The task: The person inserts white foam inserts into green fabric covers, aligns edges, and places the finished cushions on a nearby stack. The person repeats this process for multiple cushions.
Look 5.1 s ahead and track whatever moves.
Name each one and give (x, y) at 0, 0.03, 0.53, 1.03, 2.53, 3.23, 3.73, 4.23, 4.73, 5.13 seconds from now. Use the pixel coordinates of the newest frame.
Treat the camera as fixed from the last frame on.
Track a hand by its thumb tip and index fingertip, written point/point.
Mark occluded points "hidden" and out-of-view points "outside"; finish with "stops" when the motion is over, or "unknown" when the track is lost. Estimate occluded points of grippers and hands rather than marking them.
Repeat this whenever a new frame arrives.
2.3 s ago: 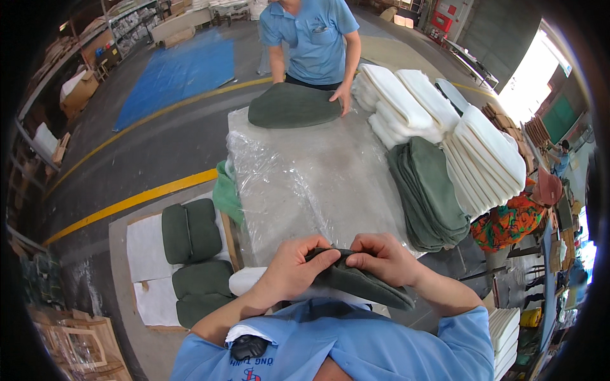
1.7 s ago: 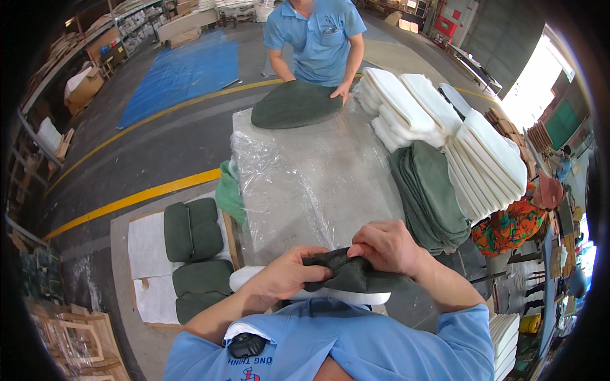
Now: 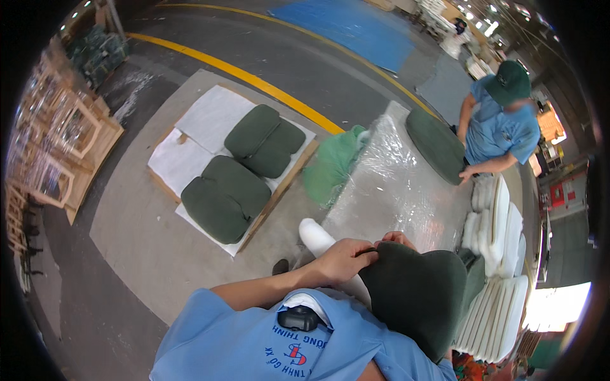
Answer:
green fabric cover: (417, 293) (413, 291) (409, 282) (374, 257) (350, 258) (350, 256) (330, 256) (340, 258) (347, 269) (371, 299)
left hand: (376, 256)/(376, 260) (372, 255)/(370, 259) (358, 240)/(364, 248) (319, 213)/(322, 220) (312, 230)/(317, 216) (304, 233)/(311, 228) (295, 231)/(300, 226) (325, 165)/(329, 162) (368, 298)/(378, 289) (379, 298)/(384, 289)
right hand: (399, 235)/(391, 238) (387, 236)/(379, 240) (385, 241)/(377, 246) (333, 216)/(334, 219) (375, 331)/(395, 308) (388, 316)/(396, 310) (377, 316)/(383, 308) (378, 317)/(384, 306) (376, 320)/(384, 309) (342, 316)/(342, 312)

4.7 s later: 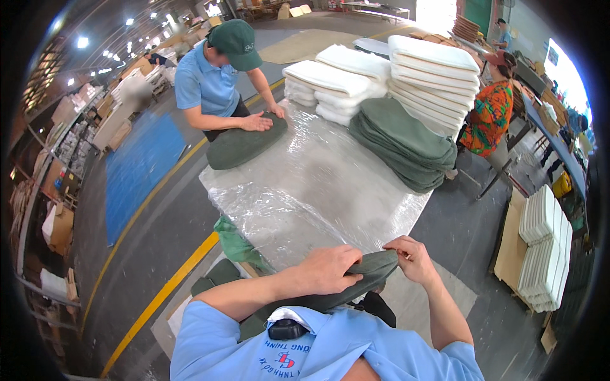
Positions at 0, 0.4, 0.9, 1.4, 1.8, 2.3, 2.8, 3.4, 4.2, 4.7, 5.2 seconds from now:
green fabric cover: (329, 289) (354, 284) (351, 292) (343, 296) (333, 304) (329, 300) (323, 290) (323, 288) (325, 288) (337, 285) (339, 285)
left hand: (359, 278)/(356, 262) (356, 275)/(349, 269) (338, 315)/(337, 302) (373, 277)/(376, 270) (352, 305)/(356, 289) (351, 284)/(338, 291) (309, 274)/(307, 275) (330, 271)/(333, 272) (342, 247)/(344, 238) (382, 280)/(375, 275) (384, 282)/(379, 277)
right hand: (396, 257)/(387, 248) (388, 283)/(386, 280) (376, 286)/(354, 283) (381, 293)/(376, 294) (371, 300)/(378, 299) (364, 316)/(362, 312) (369, 301)/(368, 300) (372, 298)/(380, 291) (374, 299)/(381, 294) (380, 289)/(394, 274) (378, 290)/(372, 288)

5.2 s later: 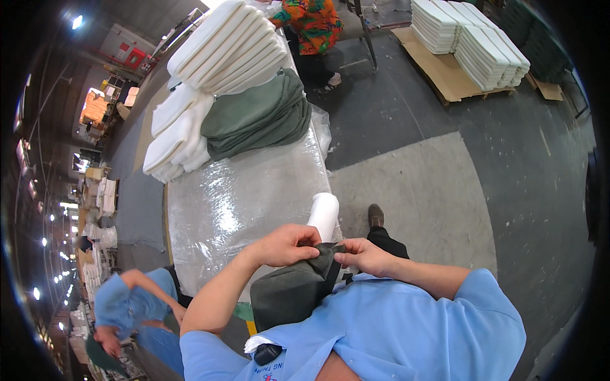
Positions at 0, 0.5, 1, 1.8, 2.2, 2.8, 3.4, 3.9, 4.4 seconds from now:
green fabric cover: (293, 290) (289, 288) (294, 271) (300, 245) (316, 257) (339, 262) (336, 265) (337, 267) (305, 290)
white foam insert: (323, 219) (323, 219) (322, 206) hidden hidden hidden (338, 210) (337, 204) (306, 230)
left hand: (320, 255)/(316, 252) (328, 254)/(318, 254) (325, 225)/(320, 219) (328, 197)/(323, 206) (335, 207)/(330, 217) (350, 201)/(349, 209) (334, 218)/(333, 222) (306, 247)/(306, 251) (267, 291)/(273, 293)
right hand: (334, 257)/(329, 260) (332, 254)/(327, 259) (329, 234)/(332, 230) (330, 197)/(328, 206) (337, 209)/(335, 218) (351, 198)/(340, 207) (339, 202)/(328, 214) (343, 194)/(336, 208) (336, 266)/(305, 268)

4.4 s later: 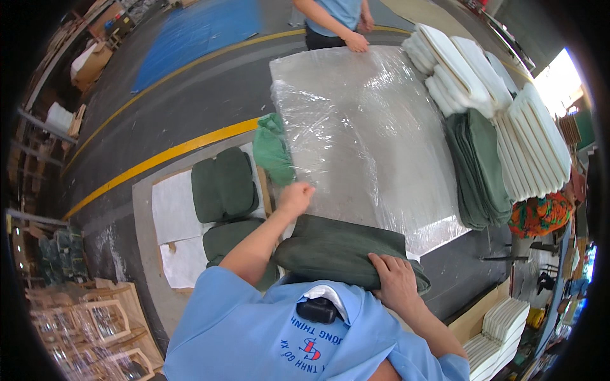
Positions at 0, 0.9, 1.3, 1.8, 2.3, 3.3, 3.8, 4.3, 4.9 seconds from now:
green fabric cover: (343, 252) (401, 231) (371, 264) (372, 275) (376, 279) (373, 275) (369, 275) (369, 280) (378, 262)
white foam insert: (412, 256) (461, 205) (415, 256) (411, 254) (365, 237) (414, 270) (406, 272) (402, 275) (405, 268)
left hand: (315, 188)/(309, 192) (413, 197)/(415, 196) (383, 243)/(378, 235) (395, 260)/(392, 252) (396, 261)/(398, 254) (403, 260)/(398, 258) (402, 260)/(396, 257) (404, 265)/(398, 260) (408, 254)/(401, 252)
right hand: (376, 285)/(375, 257) (363, 268)/(371, 248) (367, 303)/(364, 295) (417, 260)/(413, 260) (408, 261)/(406, 260) (412, 287)/(402, 262) (399, 285)/(389, 267) (380, 281)/(371, 267) (394, 275)/(388, 263)

